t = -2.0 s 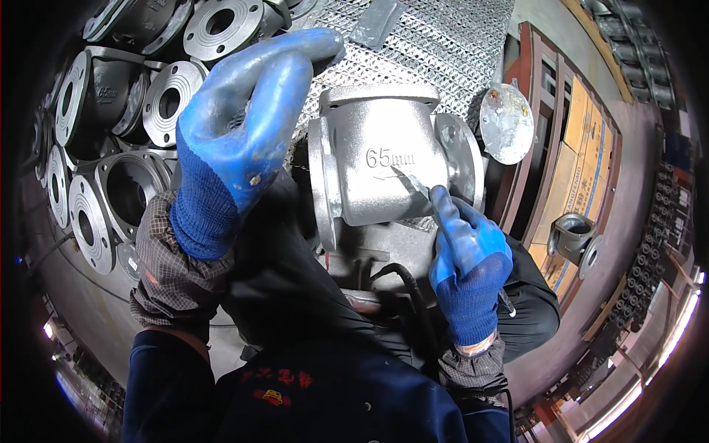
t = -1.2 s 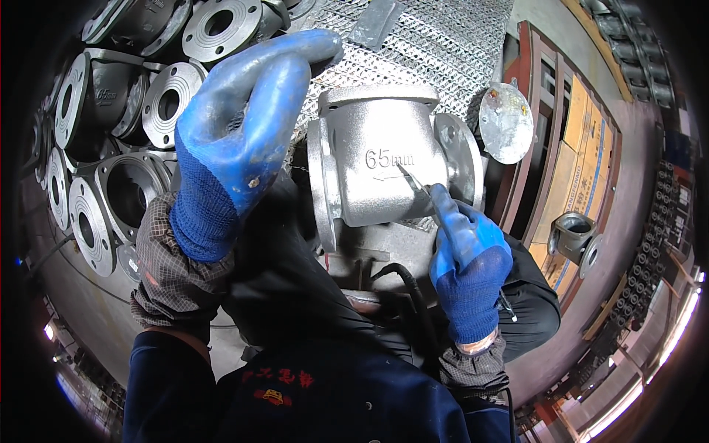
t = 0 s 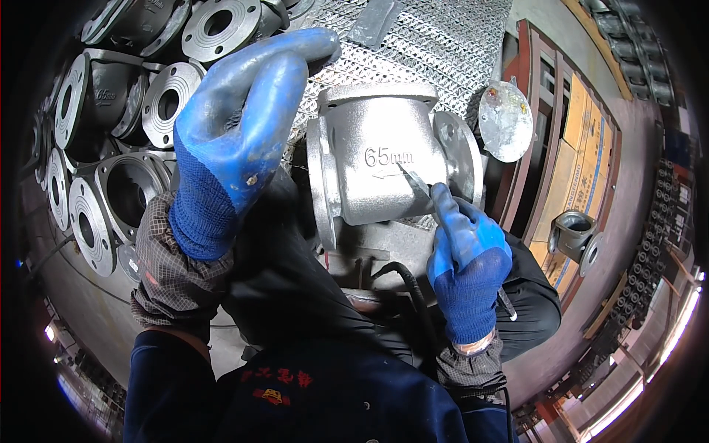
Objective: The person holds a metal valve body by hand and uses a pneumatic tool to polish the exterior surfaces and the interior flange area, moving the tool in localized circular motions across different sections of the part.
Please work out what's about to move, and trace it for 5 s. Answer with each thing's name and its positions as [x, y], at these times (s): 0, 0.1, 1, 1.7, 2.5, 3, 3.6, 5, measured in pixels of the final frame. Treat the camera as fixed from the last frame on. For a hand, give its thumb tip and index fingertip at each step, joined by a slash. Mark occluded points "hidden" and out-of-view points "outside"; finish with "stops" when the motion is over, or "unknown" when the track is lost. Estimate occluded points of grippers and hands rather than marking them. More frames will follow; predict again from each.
right hand: [447, 227]/[446, 186] [447, 227]/[446, 188] [454, 227]/[444, 189] [464, 229]/[454, 191] [461, 226]/[451, 190] stops

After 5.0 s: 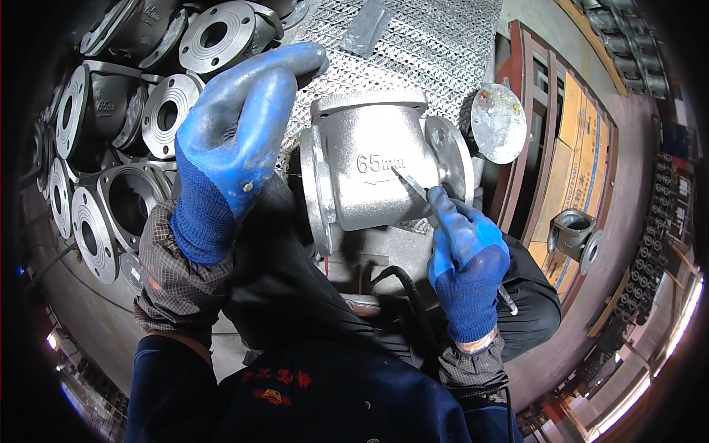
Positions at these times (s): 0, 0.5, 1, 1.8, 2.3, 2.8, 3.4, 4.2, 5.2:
thin metal scraper blade tool: [427, 196] [426, 197] [426, 197] [423, 198] [423, 199] [495, 174] [497, 190] [515, 193] [474, 145]
left hand: [286, 87]/[305, 53] [277, 104]/[279, 63] [279, 96]/[294, 61] [277, 99]/[290, 57] [277, 93]/[288, 56] [272, 129]/[267, 98] [327, 186]/[346, 183] [329, 206]/[331, 204] [334, 201]/[321, 208]
right hand: [452, 226]/[440, 191] [451, 226]/[441, 192] [454, 229]/[444, 195] [450, 229]/[438, 194] [451, 230]/[440, 194] [493, 198]/[508, 161] [485, 213]/[503, 182] [515, 203]/[520, 177] [473, 157]/[475, 143]

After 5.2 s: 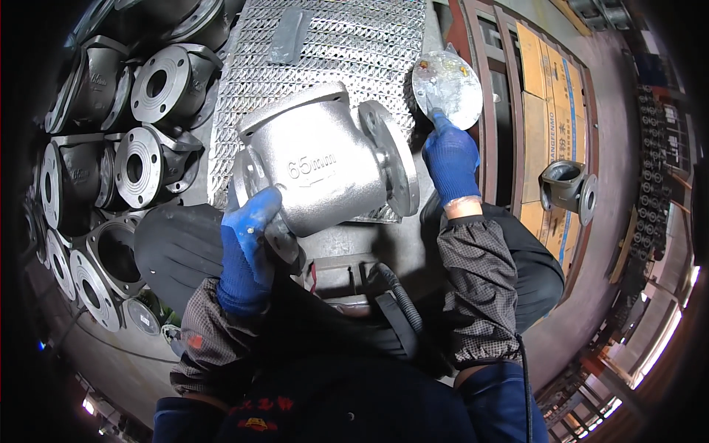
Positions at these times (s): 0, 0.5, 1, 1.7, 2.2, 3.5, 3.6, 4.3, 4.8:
silver flanged valve body marked 65mm: [317, 164] [330, 162] [327, 162] [326, 162] [325, 164] [324, 164] [325, 163] [330, 163] [332, 163]
thin metal scraper blade tool: [435, 120] [442, 116] [442, 124] [365, 206] [363, 202] stops
left hand: [275, 212]/[277, 221] [290, 216]/[293, 206] [282, 208]/[293, 194] [281, 189]/[307, 205] [288, 206]/[297, 197] [288, 203]/[280, 171] [288, 202]/[280, 170] [290, 196]/[291, 179] [293, 208]/[298, 202]
right hand: [438, 133]/[437, 117] [434, 139]/[443, 115] [441, 149]/[446, 120] [376, 237]/[368, 195] [376, 228]/[366, 191] stops

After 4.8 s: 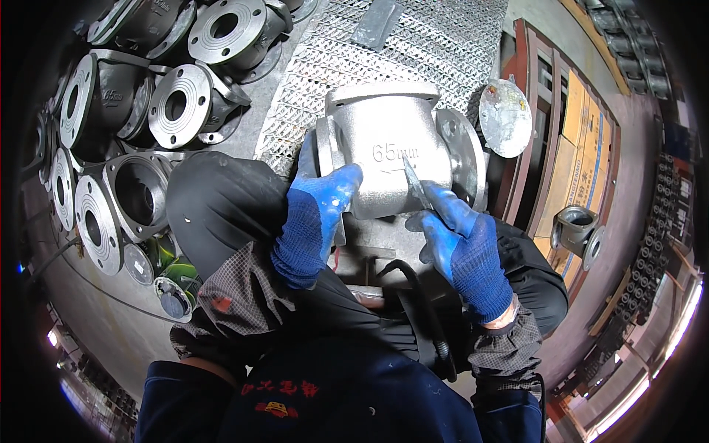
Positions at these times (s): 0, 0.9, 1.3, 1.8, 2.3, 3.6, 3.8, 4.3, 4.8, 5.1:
thin metal scraper blade tool: [420, 194] [419, 193] [430, 189] [424, 189] [424, 190] [425, 190] [422, 190] [420, 188] [460, 152] [531, 170]
left hand: [351, 187]/[353, 182] [352, 172]/[357, 166] [346, 179]/[353, 184] [357, 178]/[358, 169] [354, 182]/[351, 166] [356, 177]/[349, 144] [351, 175]/[348, 164] [354, 185]/[360, 183] [359, 165]/[377, 183] [347, 177]/[360, 169]
right hand: [429, 219]/[425, 186] [430, 219]/[424, 184] [437, 221]/[437, 188] [436, 220]/[435, 185] [430, 220]/[430, 189] [433, 215]/[431, 183] [431, 215]/[427, 184] [427, 213]/[424, 184] [460, 197]/[465, 158] [532, 171]/[540, 146]

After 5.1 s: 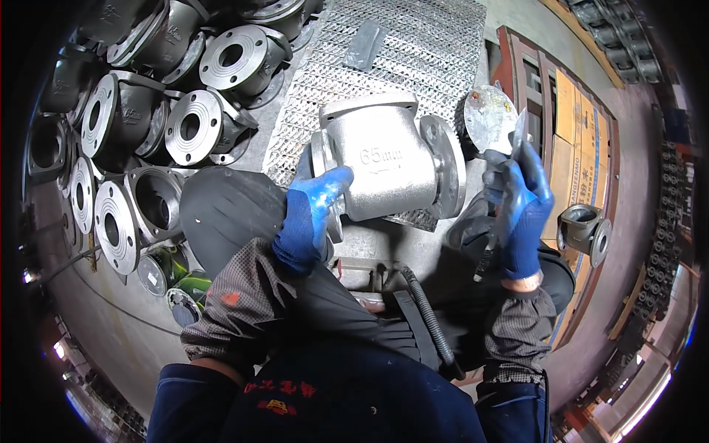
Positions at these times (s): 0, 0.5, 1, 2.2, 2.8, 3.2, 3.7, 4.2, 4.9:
silver flanged valve body marked 65mm: [382, 159] [358, 156] [358, 165] [366, 144] [356, 156] [353, 133] stops
thin metal scraper blade tool: [512, 161] [431, 206] [407, 236] [409, 222] [417, 226] [412, 199] [419, 195] [427, 190] [432, 201]
left hand: [339, 181]/[353, 175] [322, 167]/[321, 139] [358, 182]/[306, 133] [318, 125]/[331, 89] [286, 108]/[305, 87] [268, 92]/[280, 87] [278, 97]/[293, 84] [294, 121]/[294, 96] [282, 95]/[292, 88]
right hand: [513, 161]/[519, 138] [439, 160]/[432, 149] [420, 177]/[406, 165] [435, 154]/[418, 146] [432, 151]/[413, 142] [430, 140]/[422, 130] [436, 142]/[431, 126] [436, 143]/[435, 125] [441, 166]/[434, 144]

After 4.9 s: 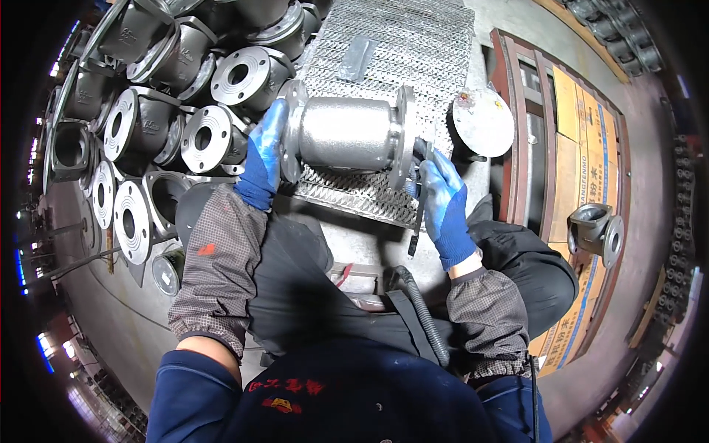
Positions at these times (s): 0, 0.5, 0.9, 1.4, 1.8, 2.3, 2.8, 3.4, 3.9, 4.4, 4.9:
silver flanged valve body marked 65mm: [346, 134] [350, 133] [355, 150] [354, 163] [342, 144] [318, 130] [334, 130] [353, 131] [375, 133] [376, 129] [380, 131]
thin metal scraper blade tool: [422, 199] [420, 202] [403, 229] [403, 235] [412, 201] [408, 168] [419, 167] [471, 151] [485, 164] [408, 212] [413, 216]
left hand: [278, 105]/[290, 100] [285, 101]/[296, 94] [315, 117]/[303, 89] [337, 170]/[312, 100] [332, 77]/[313, 54] [274, 70]/[289, 68] [283, 72]/[297, 73] [317, 88]/[323, 70] [352, 95]/[357, 72] [367, 67]/[358, 71] [367, 67]/[360, 70]
right hand: [428, 164]/[423, 145] [429, 163]/[432, 148] [421, 169]/[411, 157] [415, 175]/[400, 173] [435, 145]/[427, 136] [414, 129]/[402, 115] [433, 135]/[418, 117] [471, 164]/[472, 143] [485, 181]/[485, 162] [397, 214]/[371, 186] [395, 213]/[369, 178]

